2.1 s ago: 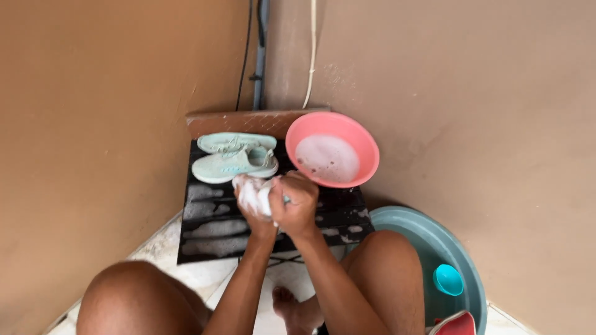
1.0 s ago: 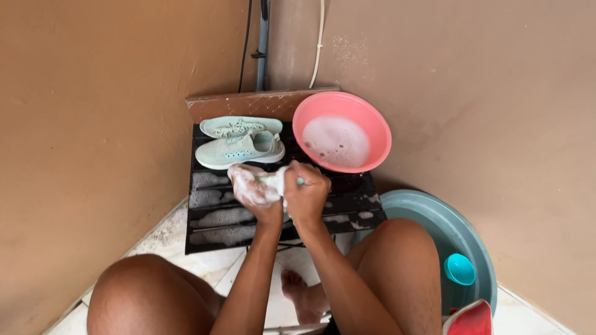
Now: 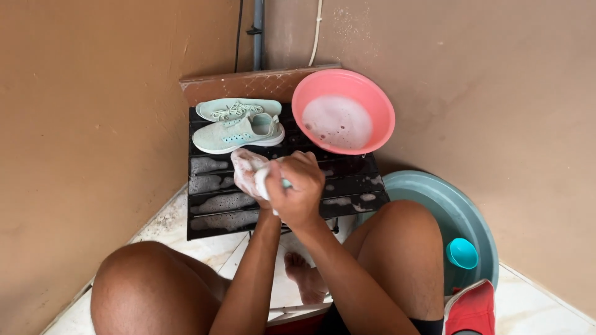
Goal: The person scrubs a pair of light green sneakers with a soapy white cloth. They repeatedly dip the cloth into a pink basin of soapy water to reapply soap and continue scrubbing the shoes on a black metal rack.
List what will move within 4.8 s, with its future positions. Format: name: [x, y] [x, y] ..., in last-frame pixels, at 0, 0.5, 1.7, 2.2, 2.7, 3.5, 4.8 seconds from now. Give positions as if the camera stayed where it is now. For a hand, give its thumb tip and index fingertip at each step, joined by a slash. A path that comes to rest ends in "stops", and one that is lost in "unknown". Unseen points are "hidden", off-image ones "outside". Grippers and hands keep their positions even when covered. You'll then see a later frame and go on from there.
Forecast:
light green sneaker: [257, 169] [262, 173] [258, 168] [264, 170] [275, 170] [267, 167] [267, 174]
soapy white and teal scrubbing cloth: [267, 181] [282, 177] [266, 179] [286, 171] [300, 165] [283, 173] [290, 168]
left hand: [258, 157]/[251, 163] [245, 145]/[241, 152] [233, 150]/[227, 163] [224, 143]/[221, 146] [260, 152]/[249, 155] [274, 145]/[248, 145] [233, 150]/[225, 159]
right hand: [304, 154]/[294, 171] [300, 160]/[292, 176] [275, 167]/[272, 183] [289, 166]/[287, 184] [314, 154]/[309, 171] [291, 154]/[291, 179] [298, 153]/[292, 161]

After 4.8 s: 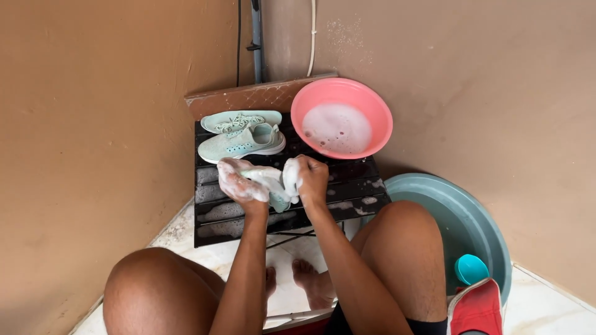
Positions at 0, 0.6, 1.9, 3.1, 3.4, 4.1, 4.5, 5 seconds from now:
light green sneaker: [267, 182] [267, 185] [292, 189] [267, 157] [278, 167] [270, 178] stops
soapy white and teal scrubbing cloth: [292, 177] [289, 140] [317, 130] [308, 158] [306, 164] [298, 172] [297, 174] [295, 176]
left hand: [234, 161]/[226, 170] [228, 163]/[225, 180] [296, 198]/[289, 175] [262, 141]/[249, 124] [282, 173]/[264, 138] [276, 196]/[272, 171] [276, 192]/[280, 165] [270, 198]/[278, 170]
right hand: [299, 161]/[293, 170] [289, 124]/[293, 140] [307, 127]/[316, 125] [304, 153]/[308, 161] [307, 150]/[310, 172] [303, 154]/[300, 168] [305, 154]/[301, 166] [298, 161]/[296, 171]

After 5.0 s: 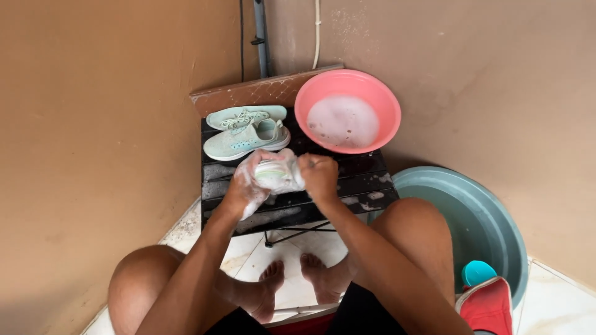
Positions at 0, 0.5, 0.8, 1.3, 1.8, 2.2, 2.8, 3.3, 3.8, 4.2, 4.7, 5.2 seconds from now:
light green sneaker: [277, 174] [272, 167] [276, 169] [285, 167] [281, 174] [280, 172] [282, 165] [281, 164] [293, 168] [289, 163] [281, 165] [277, 163]
soapy white and teal scrubbing cloth: [299, 171] [295, 167] [295, 164] [310, 157] [305, 167] [303, 165] [308, 157] [297, 188] [319, 159] [313, 159] [310, 170] [302, 158]
left hand: [273, 193]/[280, 166] [271, 180]/[272, 153] [276, 188]/[281, 160] [280, 188]/[285, 157] [286, 190]/[291, 161] [287, 187]/[286, 164] [285, 181]/[281, 158] [286, 175]/[278, 166] [297, 185]/[287, 176] [289, 181]/[279, 172] [283, 179]/[280, 166] [275, 183]/[277, 162]
right hand: [302, 157]/[300, 166] [297, 148]/[294, 165] [297, 148]/[296, 167] [311, 137]/[308, 154] [307, 152]/[303, 165] [305, 150]/[301, 163] [315, 140]/[315, 161] [299, 165]/[307, 194] [326, 138]/[331, 163] [323, 138]/[317, 164] [323, 146]/[322, 175] [308, 140]/[308, 160]

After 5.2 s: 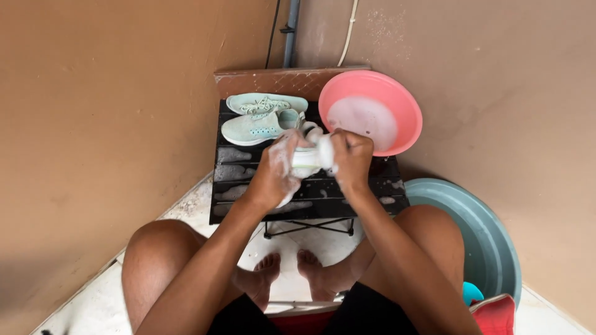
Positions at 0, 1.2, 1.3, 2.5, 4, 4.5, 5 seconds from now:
light green sneaker: [305, 154] [309, 158] [308, 155] [308, 161] [308, 151] [320, 160] [315, 159]
soapy white and teal scrubbing cloth: [327, 153] [339, 153] [338, 150] [334, 160] [345, 149] [342, 151] [340, 158]
left hand: [300, 173]/[308, 152] [304, 175]/[300, 154] [301, 178]/[299, 157] [304, 182]/[301, 166] [314, 168]/[299, 152] [315, 186]/[315, 165] [308, 183]/[310, 163]
right hand: [335, 135]/[333, 155] [353, 135]/[350, 161] [348, 132]/[345, 157] [342, 142]/[342, 167] [357, 128]/[351, 149] [351, 132]/[345, 155] [350, 140]/[344, 161]

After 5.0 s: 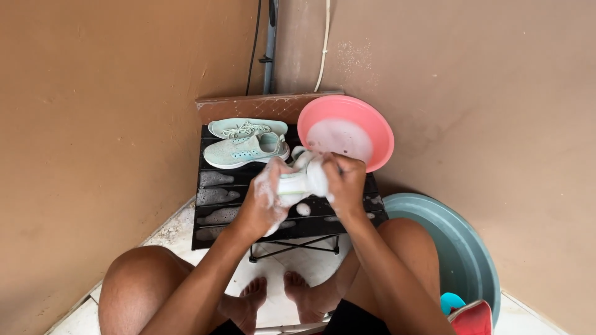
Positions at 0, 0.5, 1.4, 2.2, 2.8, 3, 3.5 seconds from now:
light green sneaker: [294, 179] [294, 181] [296, 177] [294, 174] [288, 182] [298, 185] [260, 162]
soapy white and teal scrubbing cloth: [319, 177] [316, 178] [317, 184] [317, 176] [315, 184] [324, 180] [314, 192]
left hand: [289, 202]/[290, 183] [286, 205]/[294, 181] [287, 196]/[295, 175] [285, 195]/[288, 170] [291, 198]/[289, 174] [315, 207]/[307, 175] [285, 205]/[295, 180]
right hand: [326, 159]/[322, 179] [328, 158]/[324, 181] [314, 170]/[332, 197] [331, 158]/[328, 182] [316, 165]/[318, 184] [328, 161]/[332, 178] [316, 180]/[333, 201]

